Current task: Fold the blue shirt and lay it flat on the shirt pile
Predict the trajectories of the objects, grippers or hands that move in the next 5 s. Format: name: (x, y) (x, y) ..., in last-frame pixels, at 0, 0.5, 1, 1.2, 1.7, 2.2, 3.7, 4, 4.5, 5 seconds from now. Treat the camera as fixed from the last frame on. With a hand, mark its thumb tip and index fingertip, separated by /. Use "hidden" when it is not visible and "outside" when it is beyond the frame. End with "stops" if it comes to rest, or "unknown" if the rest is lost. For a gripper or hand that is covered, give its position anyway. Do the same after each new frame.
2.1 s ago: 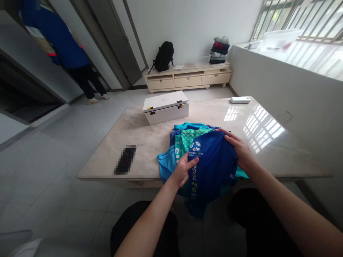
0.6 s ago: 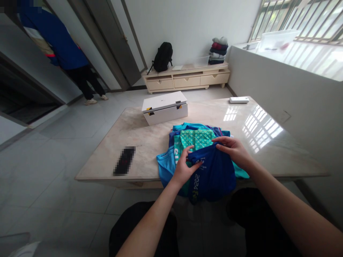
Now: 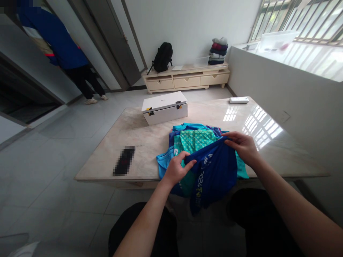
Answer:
blue printed T-shirt: (214, 171) (213, 172) (215, 180) (224, 198) outside (204, 202) (207, 197) (204, 199) (205, 206) (206, 204)
left hand: (196, 162)/(193, 160) (196, 164)/(188, 169) (183, 172)/(182, 167) (177, 180)/(172, 174) (181, 229)/(180, 213) (169, 166)/(173, 161) (187, 178)/(192, 175) (167, 168)/(172, 167) (170, 172)/(173, 168) (165, 169)/(170, 164)
right hand: (224, 141)/(222, 136) (224, 139)/(222, 138) (239, 145)/(236, 142) (264, 166)/(255, 158) (287, 235)/(250, 202) (234, 162)/(230, 156) (226, 156)/(221, 154) (226, 162)/(222, 162) (236, 165)/(231, 157) (237, 166)/(229, 158)

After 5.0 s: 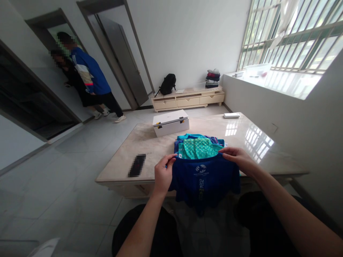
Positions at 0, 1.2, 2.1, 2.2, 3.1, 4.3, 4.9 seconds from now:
blue printed T-shirt: (203, 182) (201, 182) (207, 205) (207, 206) (199, 198) (208, 183) (209, 187)
left hand: (174, 158)/(177, 156) (174, 158)/(175, 158) (204, 183)/(201, 179) (207, 182)/(201, 180) (203, 177)/(197, 176) (209, 187)/(207, 174) (208, 182)/(205, 180)
right hand: (222, 155)/(219, 153) (219, 157)/(218, 151) (216, 181)/(212, 177) (212, 176)/(210, 174) (203, 179)/(203, 176) (211, 159)/(211, 158) (210, 160)/(209, 159)

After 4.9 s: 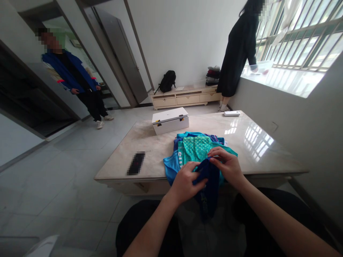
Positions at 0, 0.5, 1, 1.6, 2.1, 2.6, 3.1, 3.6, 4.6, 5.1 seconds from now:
blue printed T-shirt: (209, 186) (204, 187) (203, 181) (202, 187) (220, 245) outside outside outside (210, 251) (211, 243)
left hand: (207, 180)/(205, 178) (203, 177)/(196, 177) (188, 162)/(190, 156) (184, 165)/(188, 156) (200, 201)/(196, 177) (227, 224)/(225, 211) (230, 256)/(230, 244) (194, 206)/(195, 190) (196, 214)/(197, 203) (188, 212)/(189, 200)
right hand: (209, 159)/(209, 158) (213, 158)/(212, 157) (213, 158)/(211, 156) (210, 163)/(210, 160) (224, 200)/(216, 189) (231, 243)/(212, 222) outside/(217, 254) (231, 246)/(221, 231) (229, 244)/(220, 232) (233, 237)/(231, 232)

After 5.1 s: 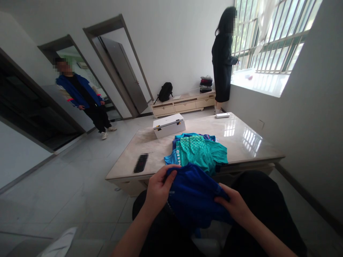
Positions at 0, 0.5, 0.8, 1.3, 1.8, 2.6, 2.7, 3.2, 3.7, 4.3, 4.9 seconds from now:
blue printed T-shirt: (195, 196) (196, 192) (183, 131) (179, 79) (194, 165) (196, 152) (195, 153) (194, 152) (195, 152) (194, 151) (195, 155)
left hand: (177, 171)/(179, 168) (176, 158)/(178, 156) (155, 69)/(155, 77) (148, 54)/(155, 56) (191, 188)/(196, 186) (188, 150)/(188, 144) (192, 162)/(191, 155) (194, 164)/(189, 153) (189, 160)/(184, 151) (191, 161)/(187, 151) (182, 150)/(180, 144)
right hand: (213, 197)/(213, 196) (213, 184)/(214, 185) (195, 94)/(199, 98) (202, 70)/(205, 75) (220, 184)/(216, 182) (207, 143)/(207, 138) (205, 152)/(205, 146) (201, 154)/(203, 146) (202, 153)/(203, 146) (198, 156)/(198, 148) (205, 144)/(206, 139)

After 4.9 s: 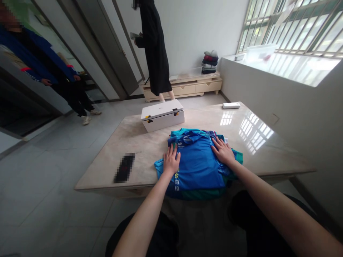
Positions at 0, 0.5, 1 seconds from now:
left hand: (180, 154)/(177, 145) (178, 154)/(173, 146) (179, 153)/(175, 152)
right hand: (211, 146)/(212, 138) (213, 145)/(214, 138) (221, 145)/(228, 142)

